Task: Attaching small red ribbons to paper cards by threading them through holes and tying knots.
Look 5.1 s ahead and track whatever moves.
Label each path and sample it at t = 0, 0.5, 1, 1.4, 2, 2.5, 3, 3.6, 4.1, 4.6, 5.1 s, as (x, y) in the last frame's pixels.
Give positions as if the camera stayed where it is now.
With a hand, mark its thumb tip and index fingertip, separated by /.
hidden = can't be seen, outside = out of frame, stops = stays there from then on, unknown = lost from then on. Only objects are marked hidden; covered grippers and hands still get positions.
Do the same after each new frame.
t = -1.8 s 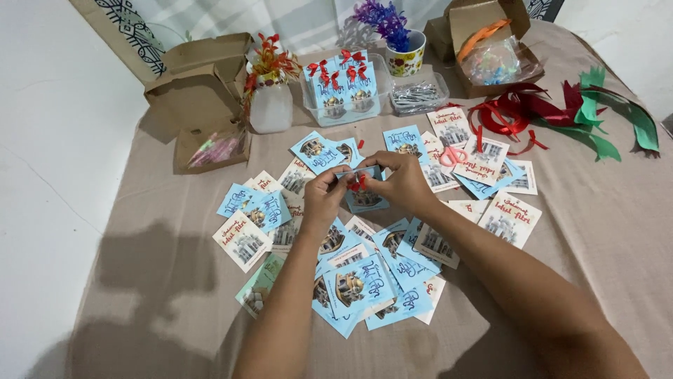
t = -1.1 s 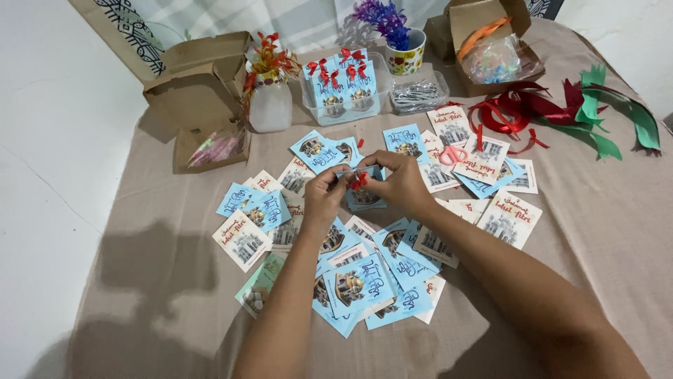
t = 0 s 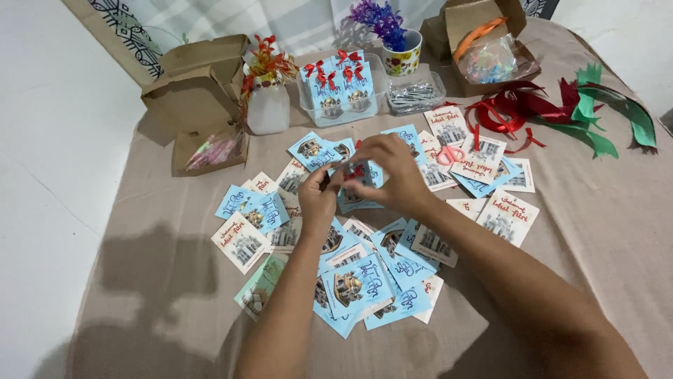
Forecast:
small red ribbon bow: (355, 173) (365, 167) (369, 168) (371, 168) (372, 166) (373, 165) (367, 162) (353, 169) (354, 170) (350, 172) (348, 169)
right hand: (348, 182)/(351, 159) (357, 170)/(357, 158) (360, 167)/(359, 163) (359, 166)/(359, 166) (359, 166)/(359, 165) (360, 168)/(363, 167) (356, 168)/(357, 157) (360, 166)/(359, 158) (364, 166)/(350, 156) (362, 168)/(354, 162) (358, 166)/(356, 163)

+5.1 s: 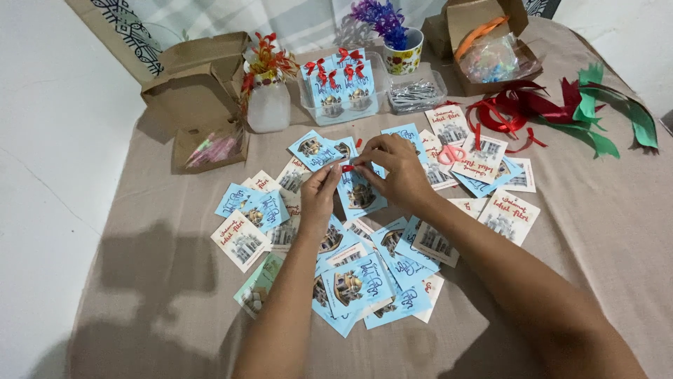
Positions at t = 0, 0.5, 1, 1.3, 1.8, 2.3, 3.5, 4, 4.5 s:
right hand: (358, 166)/(356, 163) (359, 167)/(357, 163) (357, 171)/(358, 164) (361, 170)/(355, 160) (362, 168)/(357, 162) (361, 168)/(355, 163) (360, 167)/(358, 162) (359, 168)/(357, 162) (360, 172)/(359, 148)

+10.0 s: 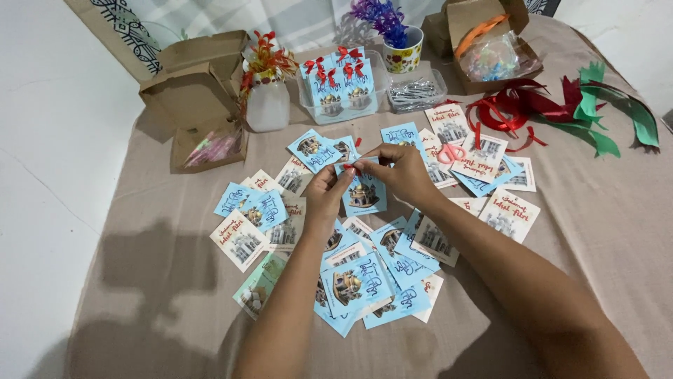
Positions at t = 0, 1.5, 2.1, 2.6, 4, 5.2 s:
left hand: (354, 171)/(354, 168) (359, 179)/(349, 154) (355, 178)/(355, 164) (358, 174)/(356, 190) (359, 182)/(358, 178) (359, 183)/(359, 177)

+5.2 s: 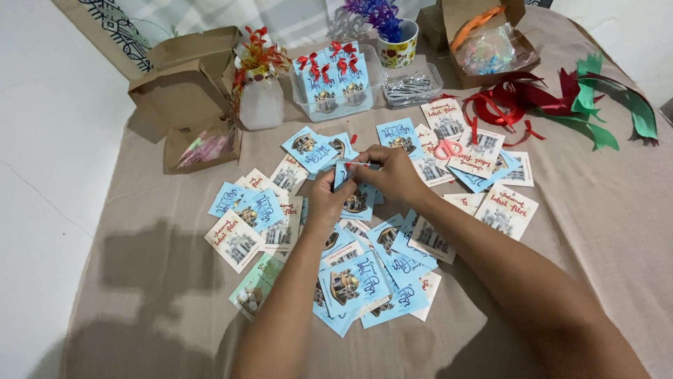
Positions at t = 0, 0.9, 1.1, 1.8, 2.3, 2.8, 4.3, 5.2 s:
left hand: (355, 180)/(355, 174) (351, 178)/(349, 171) (351, 178)/(349, 173) (353, 177)/(351, 173) (352, 175)/(351, 174) (352, 177)/(351, 177) (353, 166)/(347, 194) (359, 179)/(355, 189)

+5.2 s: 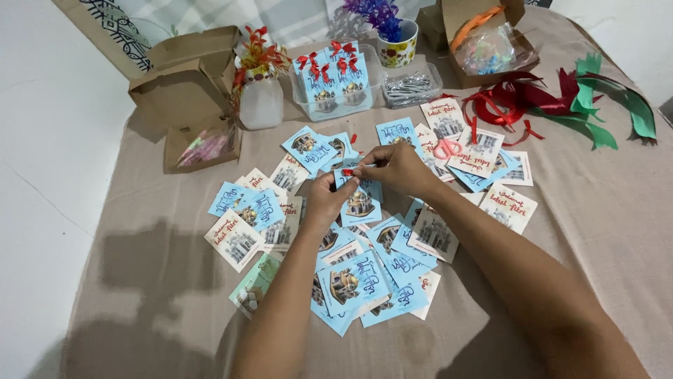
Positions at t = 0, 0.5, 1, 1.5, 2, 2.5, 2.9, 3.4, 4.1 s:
left hand: (358, 179)/(354, 189) (355, 183)/(352, 193) (357, 183)/(359, 191) (357, 182)/(359, 186) (354, 174)/(355, 181) (346, 169)/(344, 183) (355, 173)/(342, 197) (346, 174)/(348, 180) (348, 175)/(346, 189)

